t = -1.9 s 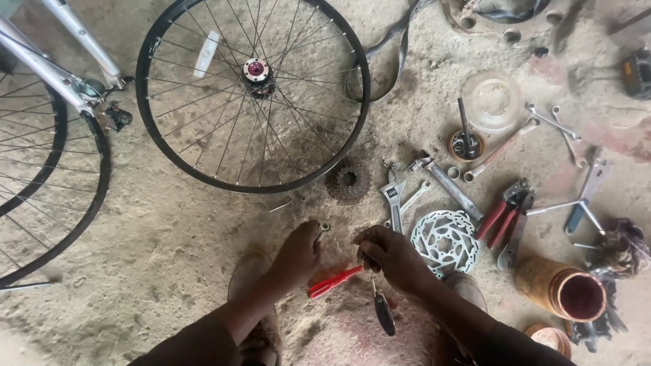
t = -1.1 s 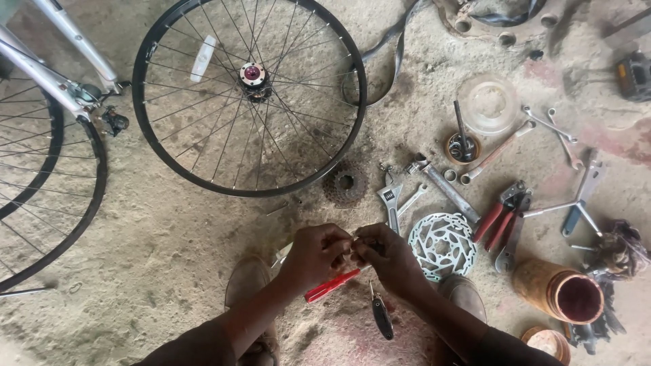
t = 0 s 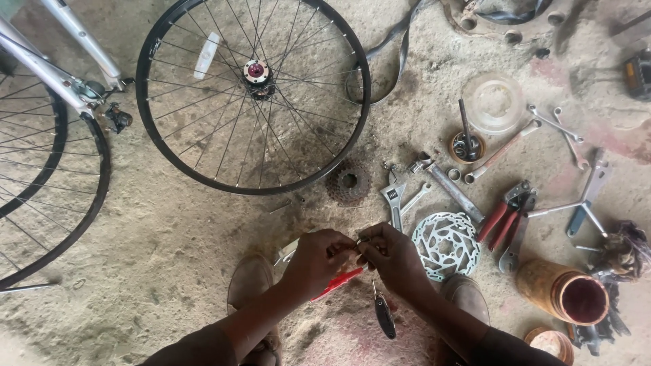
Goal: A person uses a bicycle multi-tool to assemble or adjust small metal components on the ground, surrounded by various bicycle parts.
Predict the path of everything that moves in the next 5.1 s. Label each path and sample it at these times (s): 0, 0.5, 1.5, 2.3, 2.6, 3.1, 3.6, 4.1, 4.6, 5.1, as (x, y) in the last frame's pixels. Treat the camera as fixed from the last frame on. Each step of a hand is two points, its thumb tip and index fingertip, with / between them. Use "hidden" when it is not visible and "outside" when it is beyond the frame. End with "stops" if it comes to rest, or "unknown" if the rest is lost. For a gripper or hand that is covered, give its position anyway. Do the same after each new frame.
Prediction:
left hand: (356, 255)/(355, 248) (351, 251)/(354, 253) (344, 252)/(346, 258) (337, 237)/(339, 237) (346, 243)/(349, 241) (345, 250)/(349, 247) (349, 249)/(351, 240) (356, 247)/(355, 248) stops
right hand: (361, 247)/(362, 245) (360, 247)/(359, 243) (359, 251)/(361, 248) (364, 240)/(365, 236) (363, 245)/(362, 241) (379, 227)/(380, 226) (371, 240)/(367, 236) (360, 243)/(363, 243) (363, 238)/(364, 237) (362, 241)/(362, 236)

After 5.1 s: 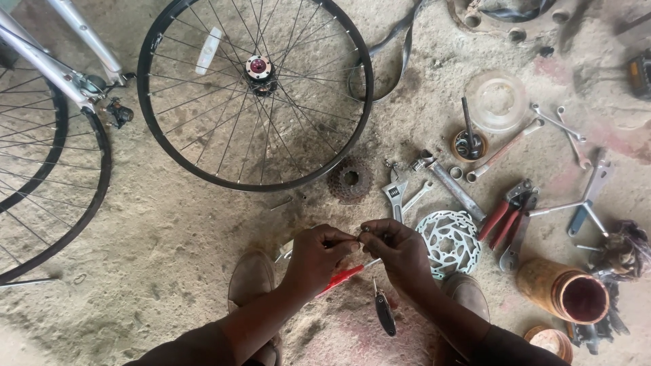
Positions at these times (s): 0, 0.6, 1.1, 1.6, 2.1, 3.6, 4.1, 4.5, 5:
small metal spring clip: (362, 236) (359, 241) (360, 240) (357, 243) (356, 234) (358, 238) (356, 235) (353, 240) (348, 248)
left hand: (357, 245)/(357, 243) (354, 250)/(354, 250) (273, 215)/(272, 213) (287, 224)/(279, 221) (348, 248)/(349, 242) (346, 251)/(350, 247) (344, 246)/(345, 244) (343, 245)/(344, 246) (338, 239)/(338, 241)
right hand: (363, 239)/(363, 234) (359, 243)/(360, 237) (364, 240)/(360, 242) (361, 238)/(359, 249) (368, 234)/(362, 230) (373, 230)/(364, 229) (370, 235)/(364, 232) (368, 241)/(357, 238) (362, 248)/(357, 244)

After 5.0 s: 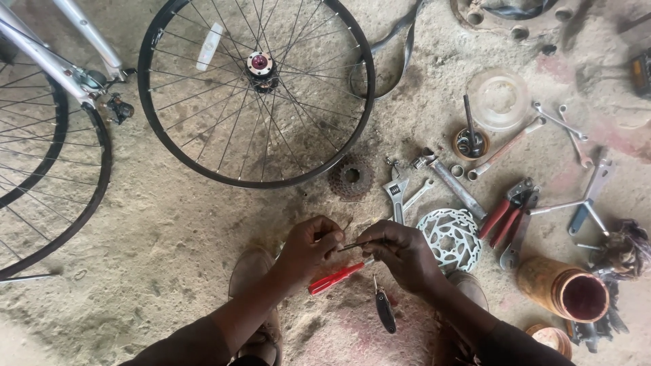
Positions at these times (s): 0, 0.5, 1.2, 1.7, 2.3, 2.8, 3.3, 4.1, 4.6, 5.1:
small metal spring clip: (351, 246) (359, 240) (358, 244) (358, 242) (356, 245) (355, 249) (349, 251) (327, 236) (320, 207) (330, 219)
left hand: (341, 237)/(341, 238) (350, 245)/(351, 248) (347, 246)/(347, 248) (342, 247)/(346, 247) (342, 247)/(345, 247) (347, 257)/(348, 254) (339, 251)/(342, 252) (318, 242)/(322, 243) (315, 217)/(321, 219) (324, 226)/(329, 232)
right hand: (365, 246)/(360, 242) (367, 243)/(362, 236) (367, 248)/(361, 240) (368, 247)/(364, 233) (368, 247)/(362, 239) (363, 253)/(358, 243) (362, 256)/(357, 239) (360, 210)/(366, 206) (327, 265)/(325, 271) (354, 243)/(352, 240)

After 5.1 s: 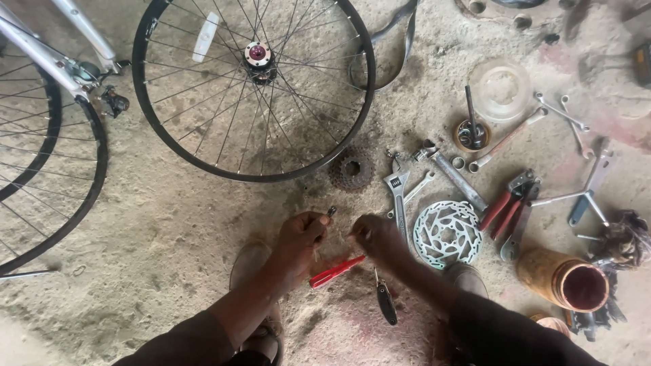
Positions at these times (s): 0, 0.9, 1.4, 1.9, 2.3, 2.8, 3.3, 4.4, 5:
small metal spring clip: (332, 212) (331, 221) (333, 229) (338, 232) (341, 227) (340, 226) (340, 226) (324, 194) (322, 190)
small dark brake pad: hidden hidden hidden (362, 228) (366, 234) (371, 233) (370, 237) (363, 233) (357, 246)
left hand: (325, 220)/(330, 225) (323, 223)/(324, 229) (328, 230)/(323, 232) (336, 234)/(330, 237) (334, 230)/(330, 232) (336, 229)/(332, 228) (338, 227)/(335, 228) (317, 202)/(324, 206) (316, 195)/(326, 197)
right hand: (355, 236)/(354, 234) (372, 223)/(366, 221) (361, 222)/(356, 221) (345, 233)/(343, 229) (346, 239)/(344, 220) (344, 230)/(345, 222) (346, 231)/(342, 223) (346, 231)/(343, 227) (334, 249)/(336, 249)

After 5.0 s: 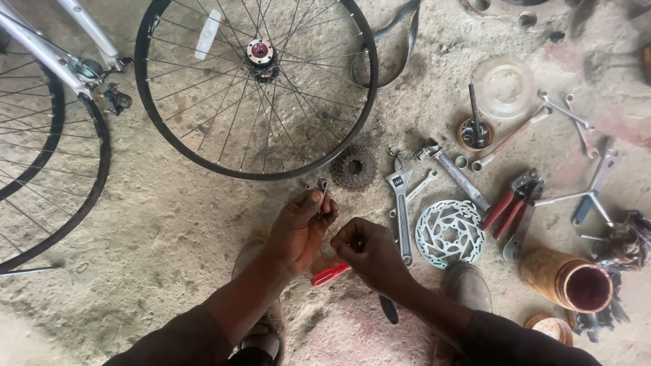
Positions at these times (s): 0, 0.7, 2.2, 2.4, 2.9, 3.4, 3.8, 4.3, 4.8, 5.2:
small metal spring clip: (322, 188) (328, 190) (294, 203) stops
small dark brake pad: (358, 244) (356, 242) hidden hidden hidden (375, 237) (367, 223) stops
left hand: (317, 193)/(327, 195) (321, 196)/(328, 199) (289, 204)/(287, 205) (292, 203)/(287, 204) (349, 215)/(352, 216) (340, 220)/(343, 222) (340, 222)/(345, 224) (357, 226)/(363, 226) (350, 237)/(354, 231) (358, 234)/(359, 235)
right hand: (334, 247)/(337, 247) (337, 244)/(338, 248) (356, 230)/(353, 236) (362, 234)/(359, 239) (357, 232)/(354, 237) (358, 241)/(359, 233) (379, 234)/(388, 217) (372, 230)/(369, 216) (382, 222)/(381, 231) (379, 225)/(379, 236)

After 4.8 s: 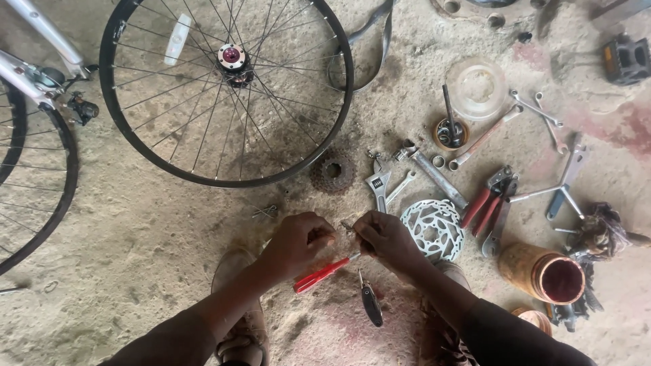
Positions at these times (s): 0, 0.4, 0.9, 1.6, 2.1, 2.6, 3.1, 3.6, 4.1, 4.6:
silver adjustable wrench: (379, 194) (379, 194) (379, 194) (379, 194) (379, 194) (379, 194) (383, 207) (410, 196) (394, 214) (402, 206)
left hand: (328, 243)/(332, 237) (335, 239)/(337, 240) (331, 265)/(336, 266) (340, 250)/(329, 258) (329, 237)/(334, 237) (291, 203)/(292, 207) (309, 213)/(309, 217) (346, 209)/(349, 210) (350, 211)/(351, 213) (345, 210)/(348, 216)
right hand: (359, 227)/(359, 235) (357, 229)/(357, 240) (353, 245)/(360, 258) (346, 239)/(353, 256) (351, 236)/(350, 236) (374, 239)/(392, 235) (376, 239)/(392, 235) (407, 228)/(407, 230) (401, 238)/(400, 251) (412, 240)/(405, 245)

